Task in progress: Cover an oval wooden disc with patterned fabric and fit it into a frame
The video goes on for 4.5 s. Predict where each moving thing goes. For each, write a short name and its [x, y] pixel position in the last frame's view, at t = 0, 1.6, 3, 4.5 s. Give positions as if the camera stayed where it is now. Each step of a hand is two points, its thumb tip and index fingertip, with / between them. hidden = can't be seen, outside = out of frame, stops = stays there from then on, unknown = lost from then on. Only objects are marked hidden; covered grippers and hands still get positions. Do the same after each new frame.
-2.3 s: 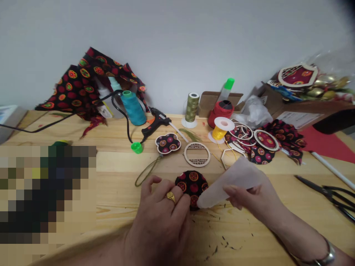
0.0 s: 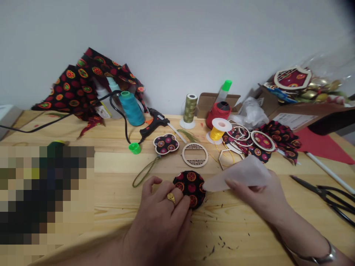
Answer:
translucent white glue bottle: [240, 174] [200, 113] [203, 115] [203, 115]
round wooden lattice frame: [195, 154] [195, 154] [194, 154] [188, 191]
left hand: [190, 207]/[190, 207] [184, 204]/[186, 203] [176, 193]/[174, 163] [170, 168]/[173, 164]
right hand: [226, 181]/[237, 187] [197, 117]/[203, 113] [193, 165]/[195, 145] [194, 208]/[190, 179]

